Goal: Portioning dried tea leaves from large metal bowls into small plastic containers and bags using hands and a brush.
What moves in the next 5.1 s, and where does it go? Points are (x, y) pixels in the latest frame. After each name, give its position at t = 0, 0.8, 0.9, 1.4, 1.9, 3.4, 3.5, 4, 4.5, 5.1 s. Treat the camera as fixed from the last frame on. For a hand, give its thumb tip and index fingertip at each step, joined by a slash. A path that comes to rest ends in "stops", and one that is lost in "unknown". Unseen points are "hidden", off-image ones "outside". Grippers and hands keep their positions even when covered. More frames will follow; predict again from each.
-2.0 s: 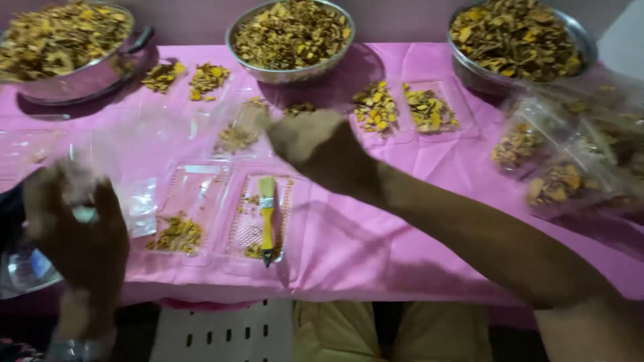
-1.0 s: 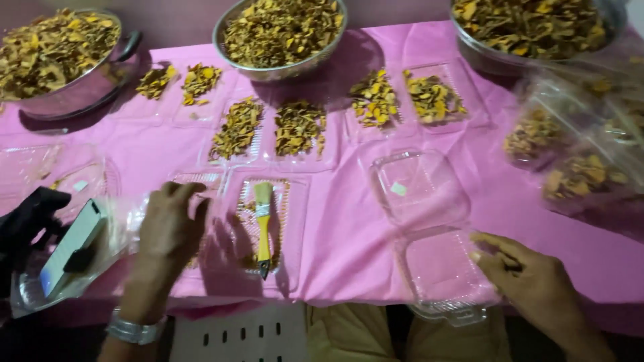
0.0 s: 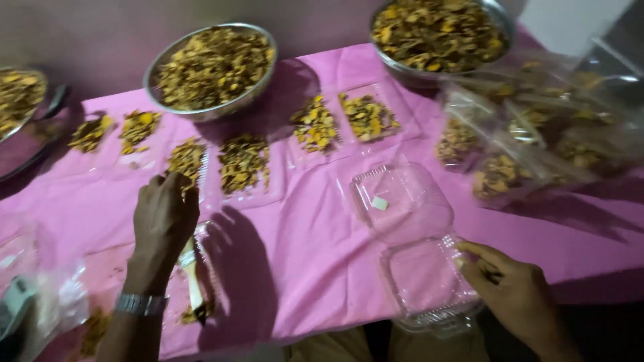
clear square clamshell container with white sticker: (415, 244) (426, 254) (449, 265) (513, 279) (474, 239) (427, 219) stops
clear hinged double tray of dried yellow pieces: (342, 122) (339, 119) (341, 122) (348, 184) (342, 247) (296, 251) stops
yellow-handled paintbrush: (192, 282) (192, 282) (192, 282) (192, 282) (192, 282) (192, 282) (192, 282) (175, 275) (112, 298) (331, 252)
left hand: (191, 190)/(188, 188) (315, 161)/(321, 149) (319, 166)/(323, 150) (307, 253)/(322, 226) (298, 316)/(300, 297) (234, 334)/(229, 307) (218, 338)/(201, 300) (218, 321)/(214, 295) (149, 297)/(146, 284) (366, 284)/(370, 254)
right hand: (465, 268)/(461, 241) (471, 263)/(462, 238) (494, 277)/(485, 246) (575, 291)/(562, 247) (524, 250)/(517, 214) (456, 248)/(460, 209) (413, 270)/(405, 235) (283, 274)/(280, 257) (338, 294)/(318, 263) (338, 250)/(327, 230)

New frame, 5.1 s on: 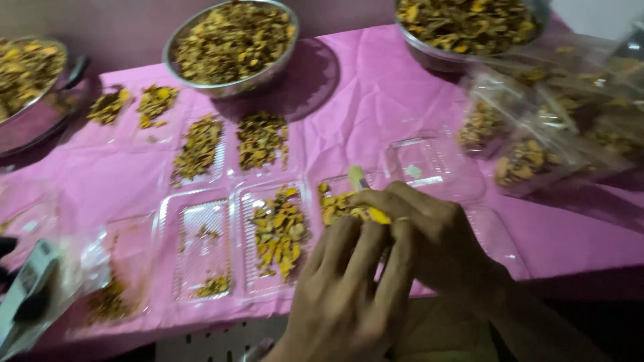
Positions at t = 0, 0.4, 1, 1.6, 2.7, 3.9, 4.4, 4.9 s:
yellow-handled paintbrush: (374, 209) (522, 227) (482, 256) (411, 257) (539, 244) (448, 257) (423, 250) (483, 239)
left hand: (399, 249)/(401, 222) (337, 246)/(356, 215) (336, 229)/(338, 225) (342, 222)/(348, 215) (420, 222)/(424, 216) (344, 221)/(345, 221) (330, 229)/(337, 219) (374, 229)/(381, 217)
right hand: (364, 222)/(353, 203) (515, 232)/(506, 220) (466, 268)/(459, 254) (406, 264)/(400, 248) (536, 250)/(527, 227) (435, 264)/(432, 242) (411, 257)/(409, 237) (473, 254)/(484, 239)

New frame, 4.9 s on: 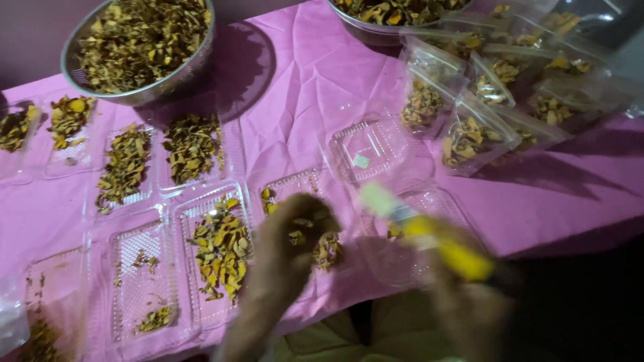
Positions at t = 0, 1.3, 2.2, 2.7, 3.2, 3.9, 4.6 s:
yellow-handled paintbrush: (433, 236) (373, 258) (461, 246) (375, 276) (384, 265) (457, 246) (442, 238)
left hand: (326, 232)/(331, 220) (298, 220)/(297, 217) (302, 244)/(299, 227) (296, 226)/(296, 222) (305, 233)/(311, 223) (320, 267)/(311, 203) (339, 239)/(349, 213)
right hand: (427, 249)/(438, 232) (366, 265)/(361, 238) (457, 253)/(454, 224) (369, 288)/(362, 257) (373, 269)/(363, 245) (453, 251)/(444, 224) (446, 252)/(459, 234)

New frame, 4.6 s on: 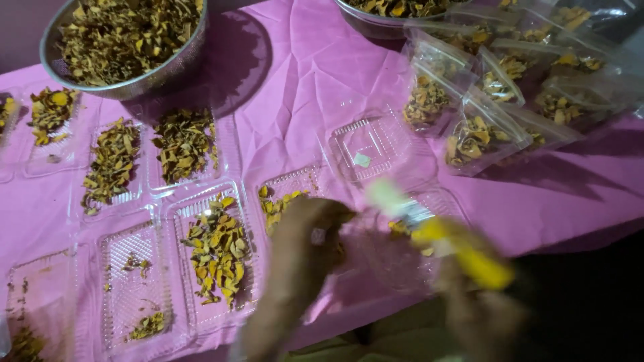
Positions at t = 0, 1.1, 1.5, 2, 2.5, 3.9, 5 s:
yellow-handled paintbrush: (448, 241) (380, 270) (436, 241) (497, 246) (446, 250) (492, 238) (517, 244)
left hand: (341, 242)/(352, 214) (302, 224)/(299, 215) (338, 218)/(336, 217) (293, 207)/(308, 209) (293, 199)/(286, 206) (292, 202)/(293, 183) (377, 229)/(389, 211)
right hand: (452, 256)/(465, 236) (372, 283)/(369, 250) (432, 257)/(441, 237) (497, 252)/(489, 220) (441, 256)/(438, 221) (491, 242)/(483, 216) (523, 252)/(519, 219)

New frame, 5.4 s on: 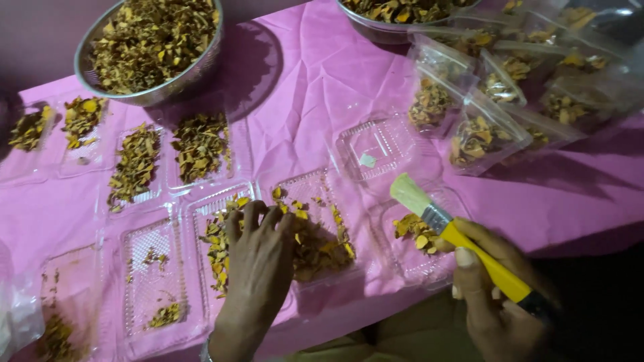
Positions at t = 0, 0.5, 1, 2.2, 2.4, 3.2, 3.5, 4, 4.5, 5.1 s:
yellow-handled paintbrush: (466, 245) (400, 262) (404, 258) (444, 259) (436, 258) (484, 247) (510, 249) (470, 250) (384, 270) (511, 252)
left hand: (291, 246)/(291, 224) (293, 225)/(298, 219) (321, 222)/(319, 214) (307, 241)/(308, 227) (321, 243)/(314, 230) (367, 216)/(372, 206) (337, 226)/(340, 210) (306, 253)/(301, 245) (305, 227)/(310, 223) (327, 227)/(325, 218)
right hand: (469, 253)/(460, 224) (397, 270)/(393, 241) (397, 263)/(391, 246) (438, 262)/(431, 235) (432, 263)/(425, 235) (487, 262)/(480, 226) (513, 253)/(506, 225) (470, 255)/(464, 224) (377, 280)/(369, 257) (513, 257)/(506, 228)

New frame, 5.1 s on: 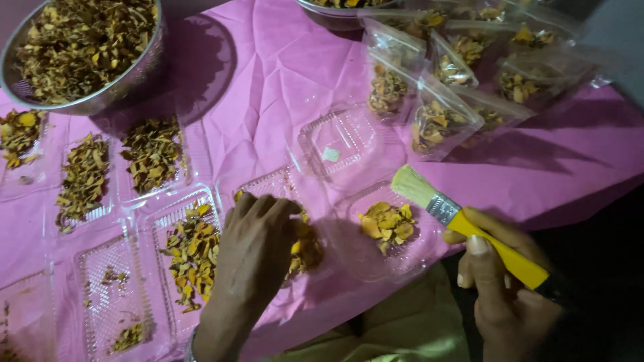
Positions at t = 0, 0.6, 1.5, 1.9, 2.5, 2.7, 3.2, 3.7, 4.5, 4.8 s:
yellow-handled paintbrush: (478, 236) (414, 247) (487, 234) (484, 228) (446, 232) (429, 236) (483, 231) (464, 231) (392, 245) (477, 228)
left hand: (298, 225)/(295, 216) (278, 225)/(287, 231) (375, 206)/(380, 211) (272, 231)/(276, 212) (287, 237)/(287, 233) (284, 229)/(278, 227) (359, 216)/(362, 214) (279, 261)/(291, 246) (288, 232)/(291, 216) (360, 223)/(368, 201)
right hand: (480, 241)/(473, 212) (412, 254)/(401, 223) (494, 241)/(486, 210) (487, 234)/(483, 204) (450, 237)/(440, 210) (432, 252)/(427, 218) (489, 237)/(482, 210) (471, 235)/(463, 211) (397, 266)/(396, 233) (481, 236)/(475, 206)

